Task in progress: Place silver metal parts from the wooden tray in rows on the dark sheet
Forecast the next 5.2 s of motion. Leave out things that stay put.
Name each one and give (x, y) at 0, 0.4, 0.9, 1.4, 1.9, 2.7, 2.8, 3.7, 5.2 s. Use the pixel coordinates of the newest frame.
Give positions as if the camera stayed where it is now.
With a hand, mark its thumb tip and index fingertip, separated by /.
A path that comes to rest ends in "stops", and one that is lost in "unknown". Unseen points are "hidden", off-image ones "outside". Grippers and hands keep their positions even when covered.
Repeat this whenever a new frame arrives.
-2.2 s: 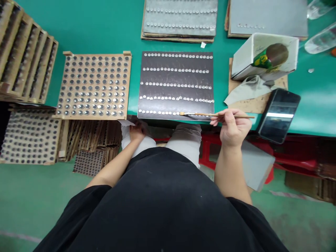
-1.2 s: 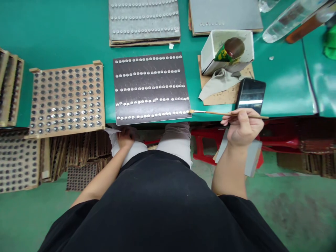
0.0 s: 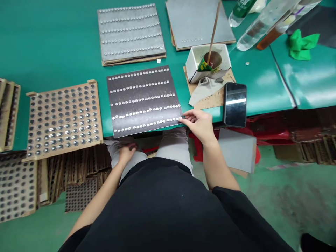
small round silver metal part: (180, 118) (178, 121) (153, 142) (148, 145) (148, 145) (149, 147) (149, 147) (150, 152) (64, 122)
small round silver metal part: (177, 119) (177, 119) (177, 119) (177, 119) (177, 119) (177, 119) (177, 119) (177, 119) (161, 141)
right hand: (177, 120)/(181, 118) (178, 123)/(178, 124) (153, 144)/(152, 145) (149, 146)/(147, 147) (148, 148)/(154, 151) (149, 150)/(156, 152) (149, 150)/(156, 153) (152, 144)/(159, 152) (159, 142)/(161, 141)

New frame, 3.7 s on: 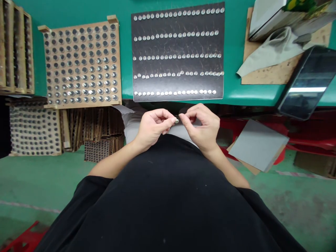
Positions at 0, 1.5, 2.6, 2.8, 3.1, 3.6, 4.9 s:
small round silver metal part: (176, 121) (78, 69) hidden hidden hidden hidden hidden
small round silver metal part: (214, 92) (187, 113) (177, 115) (176, 114) (178, 118) (178, 118) (159, 115)
left hand: (183, 119)/(172, 123) (78, 71)/(74, 73) (181, 112)/(174, 118) (179, 112)/(172, 118) (182, 116)/(174, 121) (183, 115)/(174, 120) (160, 113)/(152, 115)
right hand: (180, 113)/(184, 125) (185, 114)/(188, 113) (184, 115)/(180, 113) (173, 124)/(176, 126) (186, 108)/(186, 117) (178, 117)/(181, 122) (185, 124)/(182, 131)

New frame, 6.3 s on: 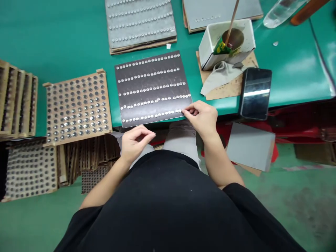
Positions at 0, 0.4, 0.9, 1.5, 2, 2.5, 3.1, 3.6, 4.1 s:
small round silver metal part: (182, 111) (165, 135) (160, 136) (160, 138) (161, 137) (161, 138) (160, 139) (94, 126) hidden
left hand: (154, 135)/(153, 138) (165, 132)/(161, 138) (163, 134)/(160, 140) (164, 136)/(159, 142) (164, 135)/(158, 140) (165, 136)/(158, 142) (163, 137)/(157, 143) (98, 124)/(97, 127) (82, 102)/(79, 106)
right hand: (184, 110)/(185, 113) (165, 135)/(165, 138) (163, 136)/(161, 138) (167, 130)/(165, 132) (163, 136)/(163, 138) (170, 131)/(163, 135) (167, 131)/(169, 141) (163, 142)/(161, 142) (169, 145)/(172, 151)

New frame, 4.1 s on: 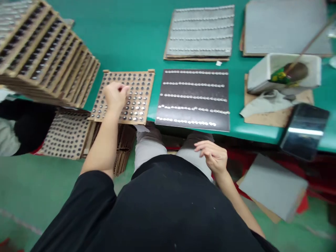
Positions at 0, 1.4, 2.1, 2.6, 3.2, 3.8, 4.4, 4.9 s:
small round silver metal part: (214, 125) (195, 141) (194, 142) (193, 142) (193, 143) (191, 143) (117, 98) hidden
left hand: (130, 90)/(128, 92) (205, 141)/(195, 145) (202, 142)/(194, 145) (203, 143)/(193, 146) (203, 145)/(192, 147) (200, 144)/(190, 147) (115, 98)/(115, 100) (110, 94)/(110, 97)
right hand: (203, 152)/(199, 159) (199, 142)/(197, 142) (204, 139)/(200, 148) (197, 144)/(198, 149) (199, 142)/(199, 144) (200, 139)/(201, 151) (201, 145)/(199, 149) (202, 142)/(200, 153)

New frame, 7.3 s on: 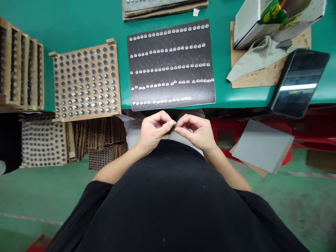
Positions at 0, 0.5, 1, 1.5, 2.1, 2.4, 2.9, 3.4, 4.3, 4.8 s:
small round silver metal part: (175, 123) (174, 124) (176, 127) (174, 128) (68, 91) (85, 82) hidden hidden hidden hidden
small round silver metal part: (189, 99) (189, 99) (189, 99) (189, 99) (189, 99) (189, 99) (189, 99) (181, 114) (174, 124) (174, 124)
left hand: (179, 122)/(172, 128) (179, 123)/(171, 129) (181, 126)/(171, 131) (177, 126)/(172, 131) (72, 93)/(70, 95) (83, 84)/(80, 86) (131, 103)/(130, 104) (175, 121)/(173, 122) (180, 123)/(171, 128) (178, 122)/(170, 127)
right hand: (174, 126)/(179, 131) (174, 127)/(178, 132) (175, 123)/(180, 131) (163, 138)/(169, 139) (174, 130)/(176, 139) (172, 130)/(175, 140) (187, 102)/(192, 103) (182, 114)/(180, 116) (182, 113)/(184, 123) (172, 126)/(178, 129)

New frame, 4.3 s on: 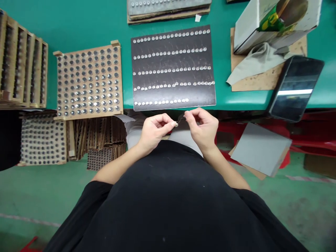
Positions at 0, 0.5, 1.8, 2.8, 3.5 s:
small round silver metal part: (176, 125) (175, 124) (177, 129) (110, 73) hidden
small round silver metal part: (187, 100) (187, 100) (187, 100) (187, 100) (180, 113)
left hand: (181, 123)/(172, 128) (179, 122)/(172, 127) (182, 127)/(173, 132) (114, 75)/(107, 77) (174, 120)/(171, 123)
right hand: (184, 113)/(185, 123) (173, 126)/(179, 130) (176, 126)/(180, 132) (185, 120)/(184, 132) (181, 113)/(178, 114)

